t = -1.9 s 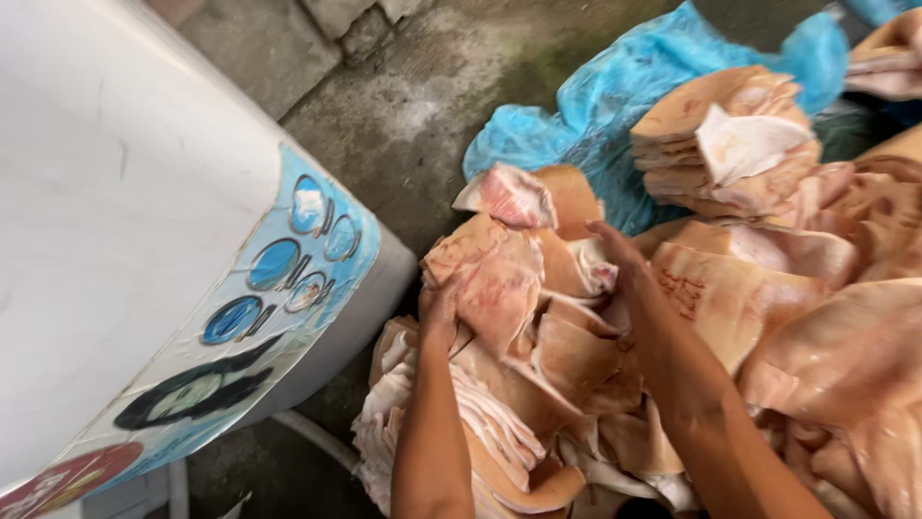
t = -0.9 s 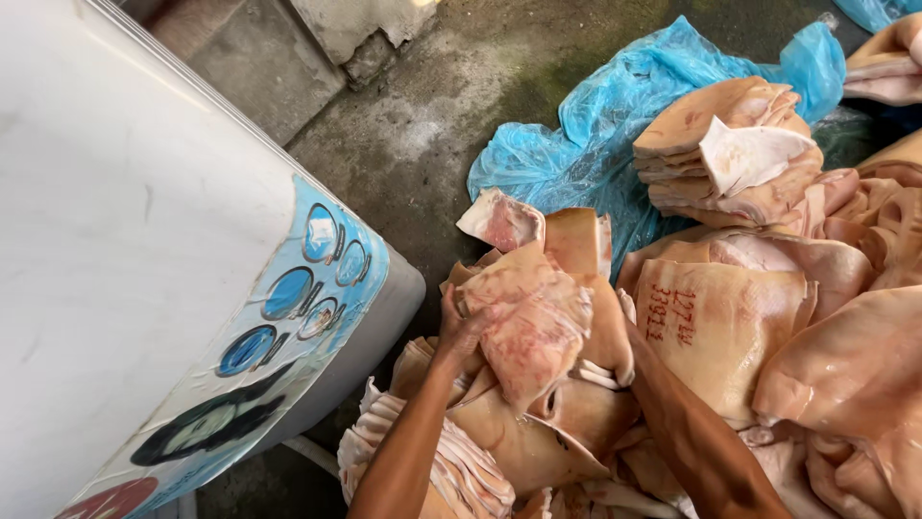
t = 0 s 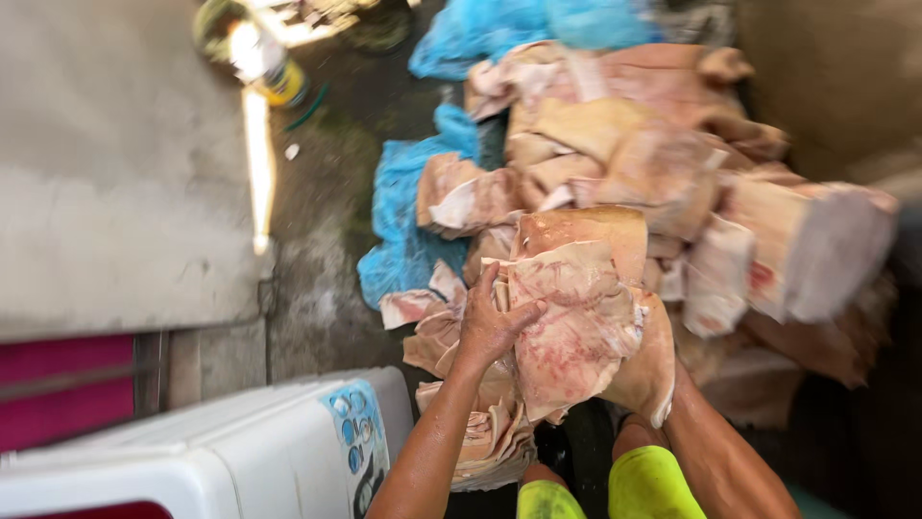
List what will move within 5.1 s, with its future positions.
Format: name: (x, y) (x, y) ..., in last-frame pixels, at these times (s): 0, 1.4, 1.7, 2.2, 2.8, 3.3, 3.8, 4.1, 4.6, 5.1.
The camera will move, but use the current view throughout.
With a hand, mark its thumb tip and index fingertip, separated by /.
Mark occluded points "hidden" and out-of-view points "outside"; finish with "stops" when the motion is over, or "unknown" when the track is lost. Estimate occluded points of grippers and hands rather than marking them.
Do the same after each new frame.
red-mottled pork skin piece with white underside: (569, 324) outside outside outside outside outside outside outside outside outside
large orange-tan pork skin slab: (588, 235) outside outside outside stops
left hand: (543, 310)/(493, 266) outside outside outside outside (913, 432)/(896, 436) (898, 460)/(877, 412) (908, 460)/(913, 425) outside outside
right hand: (607, 296)/(574, 287) outside outside outside outside (914, 472)/outside outside outside outside outside

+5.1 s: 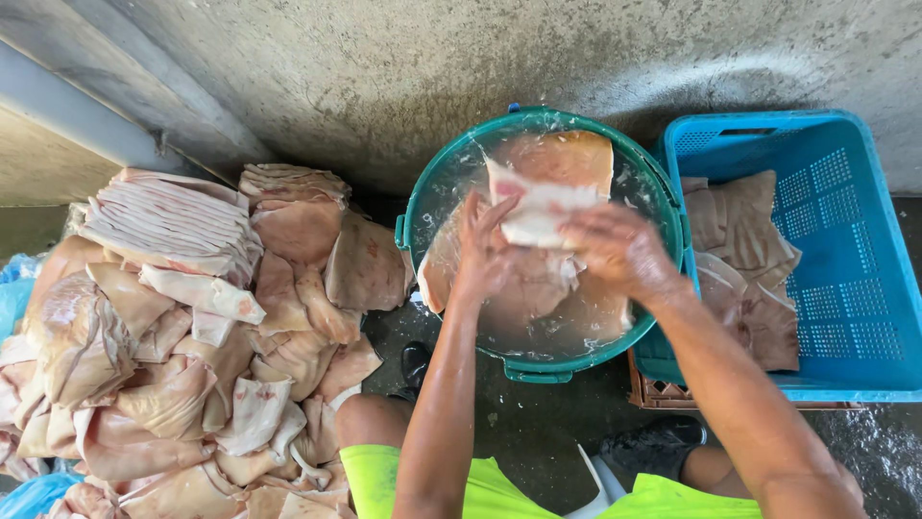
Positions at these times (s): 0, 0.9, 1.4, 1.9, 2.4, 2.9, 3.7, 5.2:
red-mottled pork skin piece with white underside: (545, 213) (539, 260) (547, 232) (546, 243) (537, 247) (537, 249) (547, 207) (493, 244)
left hand: (522, 246)/(510, 200) (515, 285)/(504, 263) (526, 254)/(522, 238) (517, 263)/(512, 250) (516, 267)/(509, 247) (517, 268)/(509, 243) (501, 248)/(523, 237) (484, 267)/(490, 263)
right hand: (573, 243)/(556, 229) (510, 222)/(512, 201) (528, 310)/(535, 233) (531, 262)/(516, 244) (540, 232)/(528, 208) (534, 240)/(528, 211) (573, 216)/(565, 199) (577, 219)/(601, 190)

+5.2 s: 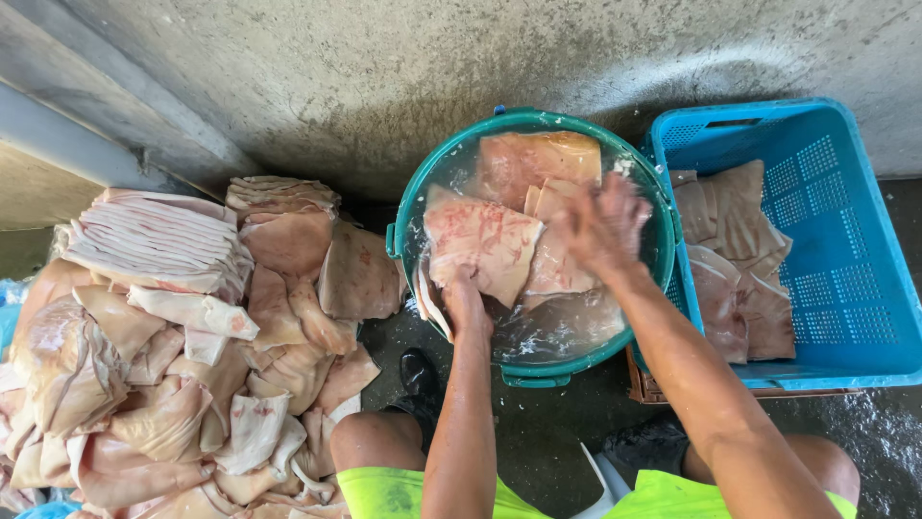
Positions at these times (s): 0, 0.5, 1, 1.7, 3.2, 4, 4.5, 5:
red-mottled pork skin piece with white underside: (481, 245) (490, 244) (491, 253) (484, 244) (503, 251) (509, 241) (509, 265) (518, 265)
small pinkish pork skin piece: (562, 248) (581, 272) (563, 306) (569, 276) (579, 254) (583, 260) stops
left hand: (473, 268)/(479, 264) (486, 269)/(487, 262) (477, 265)/(467, 256) (480, 260)/(480, 251) (480, 263)/(482, 255) (497, 247)/(494, 245) (464, 279)/(468, 276) (489, 270)/(477, 258)
right hand: (563, 217)/(586, 187) (559, 255)/(574, 193) (554, 270)/(558, 261) (638, 237)/(579, 228) (549, 301)/(559, 251) (511, 245)/(496, 212) (483, 231)/(487, 199) (504, 242)/(521, 207)

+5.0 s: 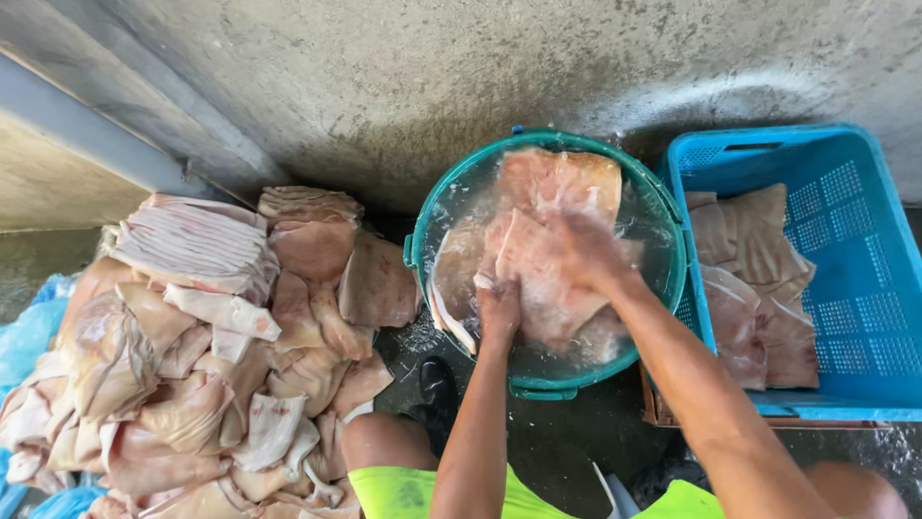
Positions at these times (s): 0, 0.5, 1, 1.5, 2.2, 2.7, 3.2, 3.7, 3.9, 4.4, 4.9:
red-mottled pork skin piece with white underside: (540, 274) (527, 274) (489, 261) (563, 252) (577, 232) (594, 193) (810, 204) (895, 241) (853, 231) (763, 238) (793, 219)
small pinkish pork skin piece: (608, 281) (608, 281) (562, 229) (575, 245) (584, 237) (606, 201) (818, 216) (901, 249) (857, 236) (767, 239) (796, 220)
left hand: (511, 277)/(499, 266) (487, 266)/(489, 268) (471, 261)/(477, 260) (539, 217)/(538, 221) (555, 231)/(527, 208) (553, 225)/(548, 214) (744, 220)/(741, 210) (849, 242)/(839, 229) (816, 238)/(804, 230) (741, 284)/(749, 256) (770, 267)/(777, 236)
right hand: (528, 251)/(546, 216) (519, 280)/(549, 225) (572, 226)/(586, 207) (617, 194)/(585, 201) (591, 227)/(598, 197) (631, 219)/(651, 195) (853, 228)/(894, 205) outside (904, 235)/outside (767, 269)/(783, 248) (787, 243)/(786, 235)

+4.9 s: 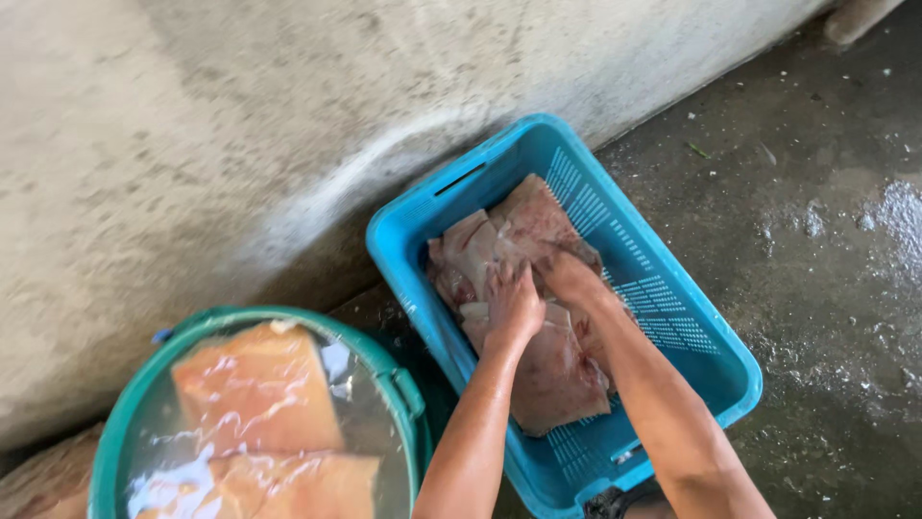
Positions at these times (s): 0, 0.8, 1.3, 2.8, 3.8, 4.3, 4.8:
red-mottled pork skin piece with white underside: (533, 231) (525, 252) stops
small pinkish pork skin piece: (536, 231) (528, 252) stops
ribbed tan pork skin sheet: hidden outside outside (311, 491) outside outside (280, 464)
left hand: (535, 300)/(525, 263) outside outside/(265, 501) (243, 501)/(293, 473) outside outside (234, 508)/(203, 512)
right hand: (536, 267)/(536, 251) outside/(277, 468) outside/(303, 486) outside/(238, 488) (312, 430)/(316, 395) (332, 409)/(337, 390) (324, 395)/(342, 355)

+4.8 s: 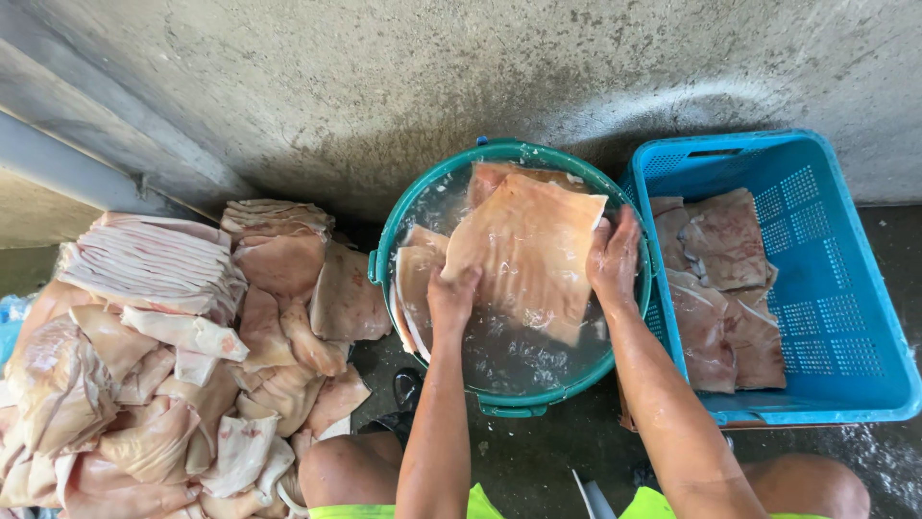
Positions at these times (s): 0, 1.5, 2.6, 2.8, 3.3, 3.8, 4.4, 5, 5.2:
ribbed tan pork skin sheet: (526, 257) (517, 272) (518, 266) (523, 299) (505, 279) (545, 202) (698, 183) (763, 212) (735, 204)
ragged pink pork skin piece: hidden (557, 214) (595, 177) (534, 215) (531, 265) (588, 223) (743, 263) (813, 252) (781, 237)
left hand: (475, 269)/(446, 262) (471, 274)/(464, 264) (464, 274)/(467, 270) (447, 271)/(476, 271) (494, 280)/(479, 269) (562, 256)/(552, 222) (738, 245)/(718, 198) (777, 243)/(758, 209) (746, 232)/(719, 206)
right hand: (599, 221)/(617, 204) (578, 248)/(569, 250) (605, 201)/(625, 153) (563, 203)/(571, 169) (544, 257)/(566, 213) (594, 243)/(617, 217) (785, 267)/(764, 216) (839, 260)/(867, 246) (809, 238)/(833, 224)

